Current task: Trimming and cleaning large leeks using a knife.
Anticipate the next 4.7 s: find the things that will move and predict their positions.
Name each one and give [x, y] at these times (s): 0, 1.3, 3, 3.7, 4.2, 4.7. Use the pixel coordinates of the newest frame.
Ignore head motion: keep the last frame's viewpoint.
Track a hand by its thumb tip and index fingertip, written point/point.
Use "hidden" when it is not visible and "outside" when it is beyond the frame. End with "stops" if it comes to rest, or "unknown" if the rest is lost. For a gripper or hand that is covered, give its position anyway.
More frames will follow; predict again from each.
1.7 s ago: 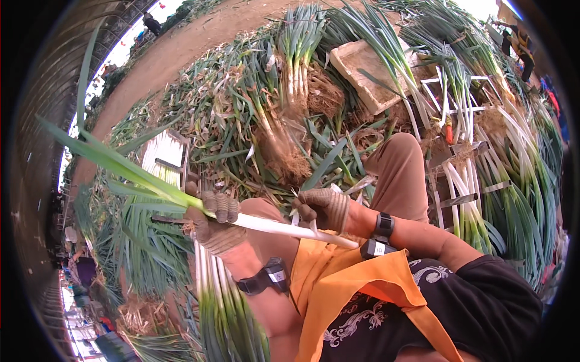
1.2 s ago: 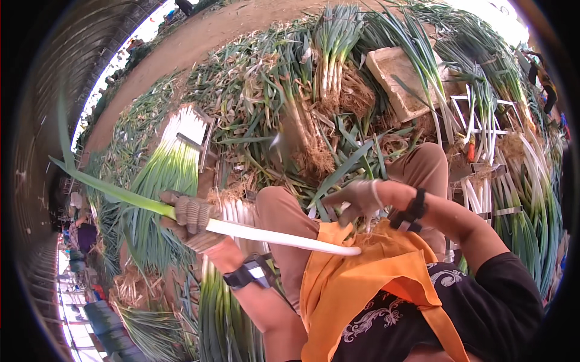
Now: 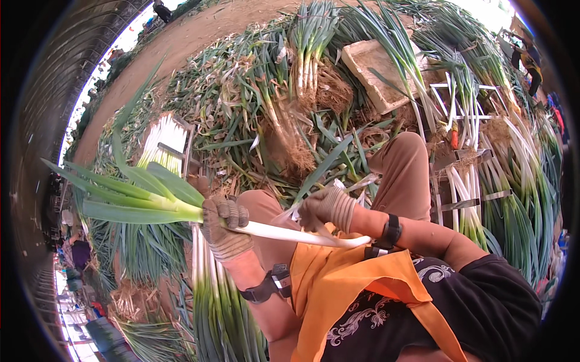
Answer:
large leek with white stalk: [217, 219] [188, 326] [205, 306] [207, 311] [219, 307] [222, 301]
left hand: [205, 204]/[206, 187] [167, 330]/[158, 322] [201, 311]/[200, 306] [212, 318]/[196, 310] [225, 318]/[214, 311] [210, 315]/[198, 311]
right hand: [305, 204]/[302, 212] [229, 204]/[227, 202] [209, 254]/[209, 252] [216, 250]/[216, 248] [216, 248]/[217, 248] [214, 258]/[212, 257]

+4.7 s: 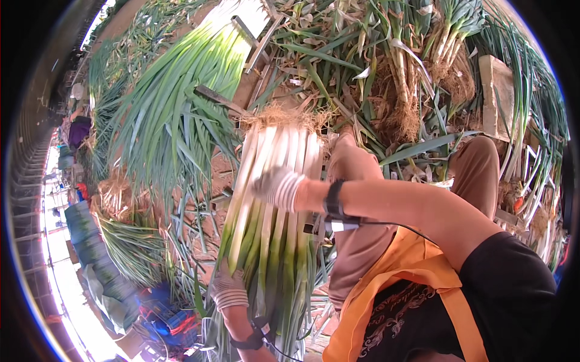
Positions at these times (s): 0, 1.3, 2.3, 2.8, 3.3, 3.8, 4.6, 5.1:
large leek with white stalk: [260, 256] [258, 254] [268, 245] [269, 247] [270, 244] [280, 243] [280, 243] hidden
left hand: [239, 272]/[223, 261] [260, 262]/[252, 255] [264, 266]/[257, 249] [267, 264]/[259, 250] [266, 264]/[259, 251] [242, 293]/[243, 293] [255, 241]/[252, 235] [251, 240]/[246, 240]
right hand: [269, 197]/[265, 194] [279, 187]/[273, 182] [281, 184]/[277, 183] [282, 178]/[277, 176] [286, 161]/[281, 156] [285, 166]/[282, 158] [282, 169]/[279, 164] [383, 112]/[383, 114]

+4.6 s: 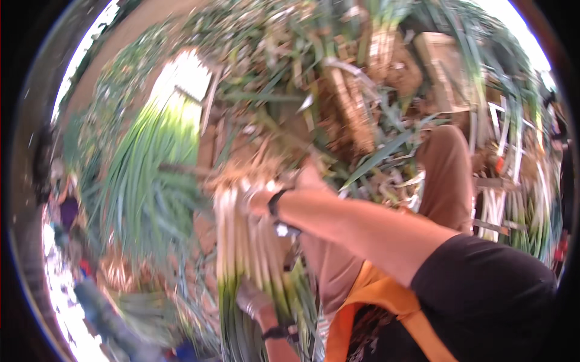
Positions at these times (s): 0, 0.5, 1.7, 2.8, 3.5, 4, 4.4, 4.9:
leek with fanned blue-green leaves: hidden [332, 67] [417, 139] [403, 115] [424, 139] [417, 144] [412, 161] [425, 177]
long outer leek leaf: hidden hidden hidden hidden hidden [451, 126] [460, 151] [463, 134]
left hand: [250, 282]/[245, 278] [245, 282]/[242, 282] [381, 145]/[382, 147] [391, 105]/[383, 103] [420, 136]/[434, 139] [441, 171]/[423, 164] [452, 260]/[441, 257] [463, 161]/[451, 131]
right hand: [257, 212]/[253, 208] [340, 132]/[341, 132] [431, 243]/[429, 237] [438, 229]/[443, 211] [435, 234]/[427, 217] [420, 224]/[420, 210] [442, 223]/[427, 216] [447, 184]/[438, 172]

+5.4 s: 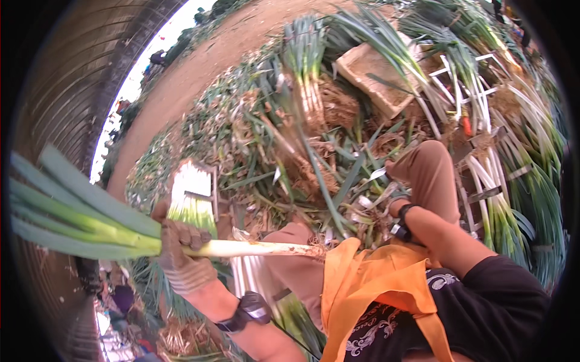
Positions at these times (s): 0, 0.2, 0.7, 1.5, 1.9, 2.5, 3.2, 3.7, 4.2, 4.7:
leek with fanned blue-green leaves: [172, 244] [188, 240] [247, 224] [289, 202] [300, 176] [312, 161] [346, 144] [346, 150] [356, 119] [405, 91]
left hand: [169, 223]/[164, 201] [186, 224]/[183, 202] [247, 208]/[251, 190] [292, 191]/[297, 180] [342, 221]/[339, 215] [351, 221]/[351, 223] [354, 231]/[345, 214] [379, 222]/[377, 218] [361, 232]/[367, 231] [349, 290]/[346, 287]
right hand: [377, 211]/[375, 205] [345, 229]/[336, 220] [320, 241]/[314, 237] [381, 153]/[380, 151] [297, 169]/[287, 179] [319, 156]/[307, 166] [339, 153]/[339, 155] [336, 157]/[336, 156] [347, 115]/[344, 114] [392, 70]/[393, 74]

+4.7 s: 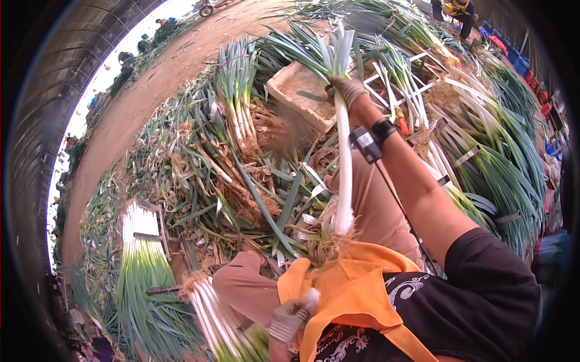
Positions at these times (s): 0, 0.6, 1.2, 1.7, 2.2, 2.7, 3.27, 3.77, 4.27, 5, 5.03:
leek with fanned blue-green leaves: [341, 98] [309, 120] [296, 140] [395, 125] [480, 182] hidden hidden hidden hidden hidden hidden
thick leek with long green leaves: hidden hidden hidden hidden [203, 155] [203, 155] [209, 163] [241, 208] [241, 173] [202, 202] [202, 202]
left hand: [310, 307]/[307, 304] [326, 279]/[328, 265] [316, 273]/[300, 253] [293, 266]/[293, 260] [286, 242]/[285, 236] [240, 227]/[241, 224] [246, 227]/[247, 225] [251, 215]/[259, 212] [220, 177]/[226, 174] [176, 220]/[182, 209] [176, 222]/[183, 210]
right hand: [327, 78]/[328, 82] [298, 105]/[300, 108] [297, 130]/[288, 132] [407, 116]/[388, 106] [481, 176]/[481, 175] [272, 182]/[272, 179] [246, 194]/[251, 192] [337, 269]/[335, 265] [241, 188]/[245, 186] [326, 220]/[314, 209] [316, 222]/[303, 213]

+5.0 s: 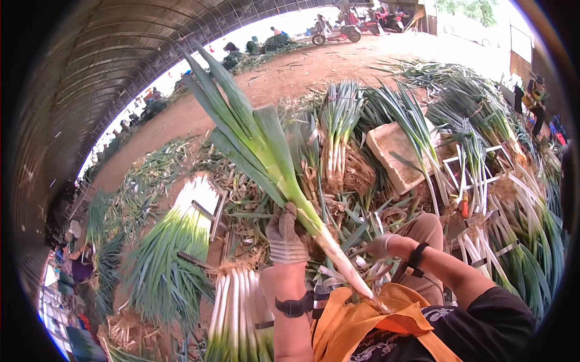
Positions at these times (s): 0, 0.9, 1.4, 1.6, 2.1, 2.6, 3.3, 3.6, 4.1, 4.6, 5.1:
thick leek with long green leaves: [299, 204] [261, 239] [167, 238] [188, 234] [274, 246] [277, 244] [298, 228] [262, 228] [273, 241] [227, 247] [207, 272]
left hand: [289, 205]/[294, 200] [261, 225]/[258, 217] [171, 210]/[172, 212] [188, 212]/[189, 214] [264, 226]/[275, 221] [269, 224]/[276, 218] [317, 235]/[319, 223] [257, 204]/[262, 211] [274, 222]/[278, 224] [213, 223]/[219, 220] [192, 261]/[200, 233]
right hand: [372, 262]/[363, 252] [320, 261]/[316, 263] [376, 281]/[375, 277] [356, 270]/[354, 265] [332, 295]/[322, 289] [347, 280]/[336, 271] [351, 291]/[347, 285] [355, 291]/[341, 268] [362, 269]/[357, 275] [375, 273]/[373, 277] [320, 286]/[311, 282]

